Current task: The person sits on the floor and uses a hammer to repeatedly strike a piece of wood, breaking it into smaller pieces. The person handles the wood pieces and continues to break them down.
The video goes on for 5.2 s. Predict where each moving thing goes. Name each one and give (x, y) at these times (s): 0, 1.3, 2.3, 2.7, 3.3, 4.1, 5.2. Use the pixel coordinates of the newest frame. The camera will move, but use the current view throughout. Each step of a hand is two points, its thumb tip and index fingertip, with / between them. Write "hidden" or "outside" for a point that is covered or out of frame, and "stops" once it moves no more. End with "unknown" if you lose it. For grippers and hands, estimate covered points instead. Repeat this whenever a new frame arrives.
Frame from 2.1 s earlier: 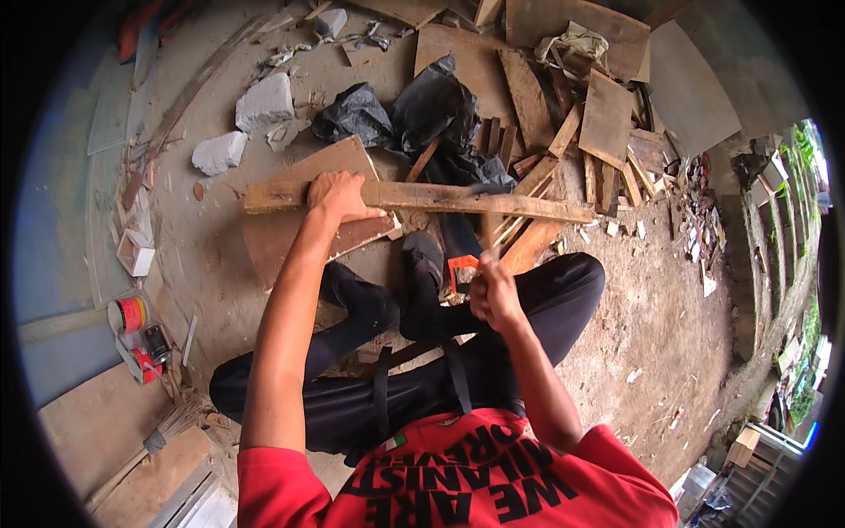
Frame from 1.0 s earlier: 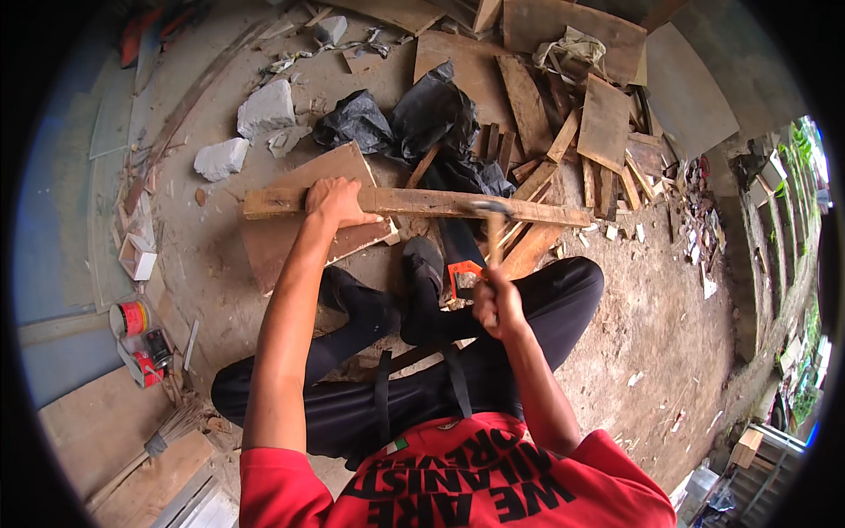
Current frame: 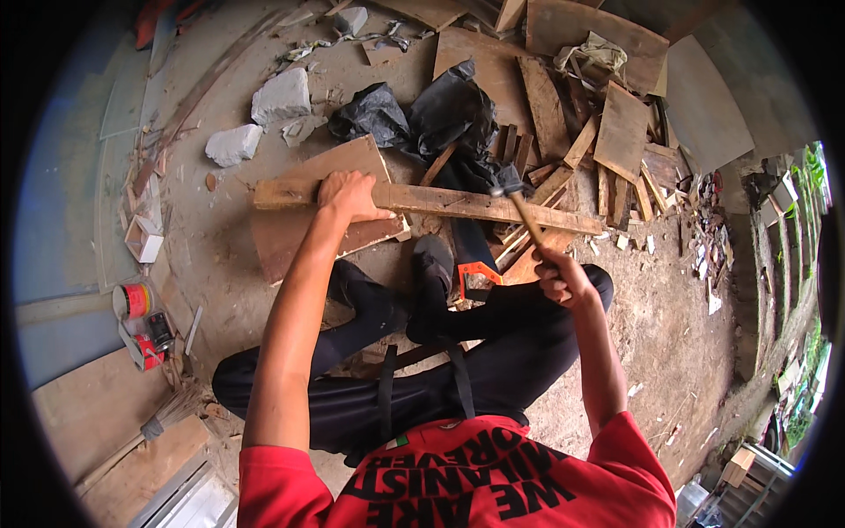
claw hammer with wooden handle: (531, 224) (524, 225) (544, 223) (532, 217) (521, 226) (513, 222) (526, 221)
right hand: (543, 244)/(542, 259) (525, 245)/(522, 259) (540, 238)/(541, 249) (534, 233)/(532, 242) (530, 245)/(529, 258) (517, 242)/(517, 257) (529, 236)/(526, 251)

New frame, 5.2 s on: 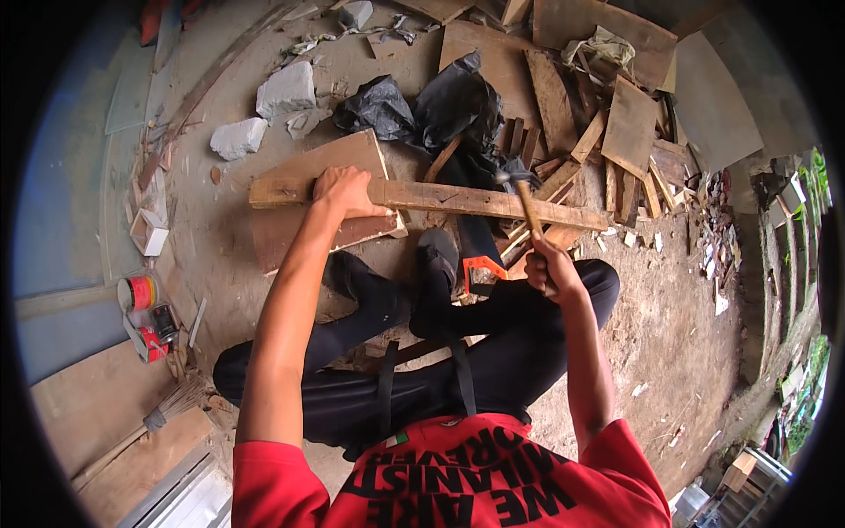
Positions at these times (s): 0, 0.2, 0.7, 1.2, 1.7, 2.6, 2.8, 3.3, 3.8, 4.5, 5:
claw hammer with wooden handle: (531, 214) (506, 224) (501, 214) (526, 207) (539, 219) (522, 212) (494, 230) (498, 204) (532, 227) (491, 238) (496, 211)
right hand: (534, 229)/(531, 245) (518, 247)/(519, 266) (518, 234)/(517, 253) (528, 225)/(524, 246) (542, 237)/(536, 251) (526, 234)/(521, 253) (497, 254)/(498, 272) (505, 228)/(496, 246) (532, 251)/(530, 268) (498, 271)/(495, 287) (505, 242)/(506, 253)

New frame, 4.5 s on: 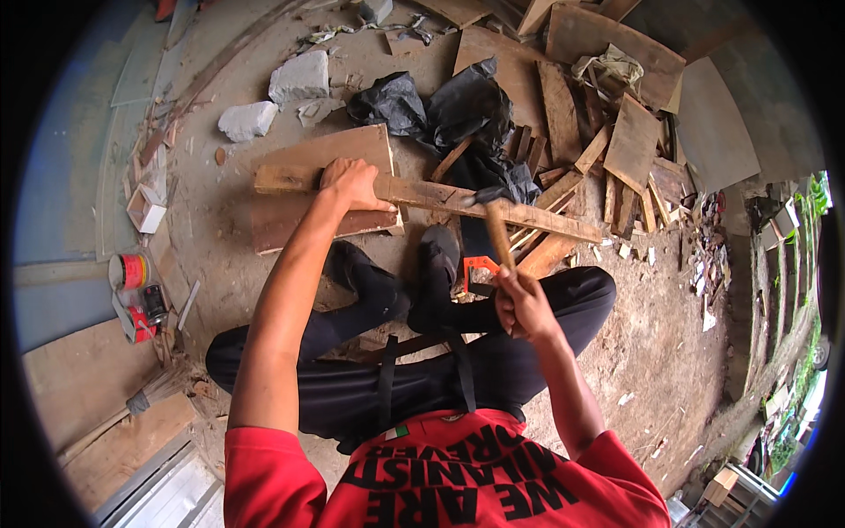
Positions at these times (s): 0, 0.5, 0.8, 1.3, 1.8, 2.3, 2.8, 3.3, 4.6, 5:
claw hammer with wooden handle: (499, 236) (505, 211) (620, 153) (452, 298) (521, 244) (502, 223) (536, 206) (522, 212) (541, 229) (534, 234)
right hand: (504, 268)/(500, 284) (513, 241)/(512, 252) (610, 176)/(598, 187) (481, 322)/(488, 325) (505, 261)/(502, 278) (512, 249)/(514, 266) (518, 239)/(516, 253) (521, 244)/(522, 263) (538, 247)/(512, 260) (533, 255)/(506, 268)

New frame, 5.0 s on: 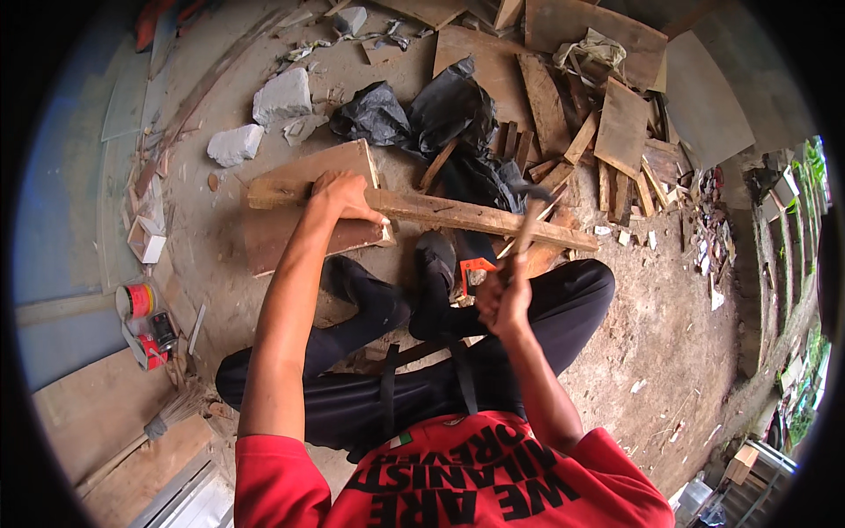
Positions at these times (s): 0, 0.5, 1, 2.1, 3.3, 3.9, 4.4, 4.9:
claw hammer with wooden handle: (524, 234) (476, 247) (492, 243) (517, 245) (533, 225) (489, 249) (515, 216) (546, 202)
right hand: (524, 255)/(499, 270) (482, 273)/(468, 296) (496, 274)/(477, 295) (509, 268)/(492, 289) (523, 255)/(499, 274) (498, 271)/(482, 294) (524, 237)/(514, 265) (546, 221)/(527, 243)

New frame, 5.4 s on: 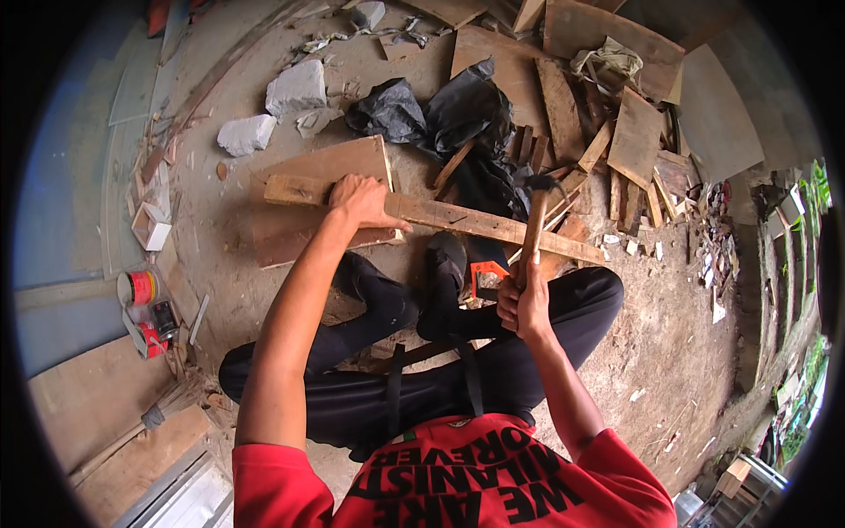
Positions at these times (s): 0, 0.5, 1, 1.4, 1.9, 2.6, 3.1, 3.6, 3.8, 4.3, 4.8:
claw hammer with wooden handle: (533, 227) (499, 247) (509, 257) (509, 254) (533, 245) (507, 260) (544, 239) (558, 209) (507, 247) (520, 241) (566, 221)
right hand: (526, 261)/(507, 287) (516, 266)/(505, 296) (526, 271)/(509, 298) (525, 276)/(508, 302) (542, 273)/(520, 297) (519, 279)/(502, 306) (551, 261)/(528, 284) (561, 235)/(542, 260) (530, 255)/(520, 287) (533, 261)/(520, 293) (563, 253)/(533, 277)

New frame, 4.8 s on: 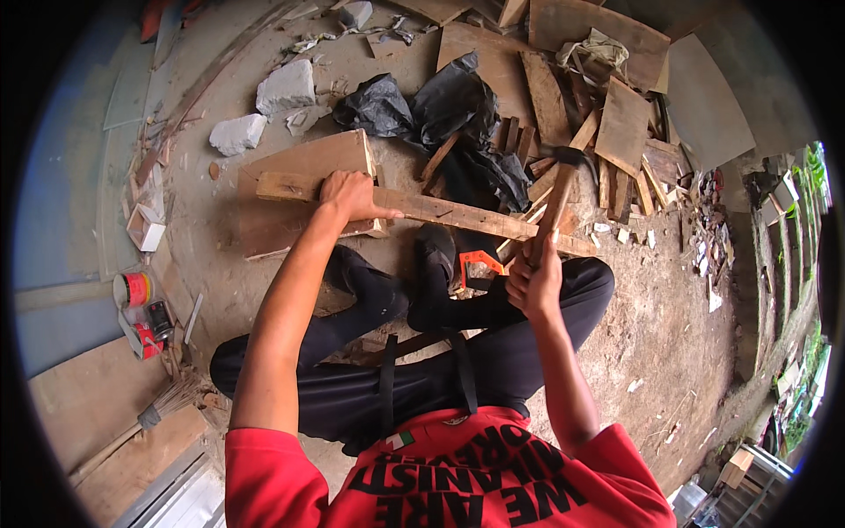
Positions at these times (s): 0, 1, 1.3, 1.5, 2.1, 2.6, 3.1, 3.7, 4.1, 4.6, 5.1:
claw hammer with wooden handle: (553, 206) (447, 278) (533, 222) (512, 247) (554, 183) (500, 220) (509, 233) (518, 210) (502, 216) (529, 183) (480, 242)
right hand: (551, 238)/(522, 263) (471, 292)/(461, 323) (521, 253)/(496, 278) (522, 265)/(505, 295) (542, 221)/(515, 241) (507, 246)/(496, 270) (525, 247)/(514, 273) (523, 246)/(503, 264) (511, 245)/(497, 269) (527, 228)/(505, 251) (499, 260)/(492, 287)

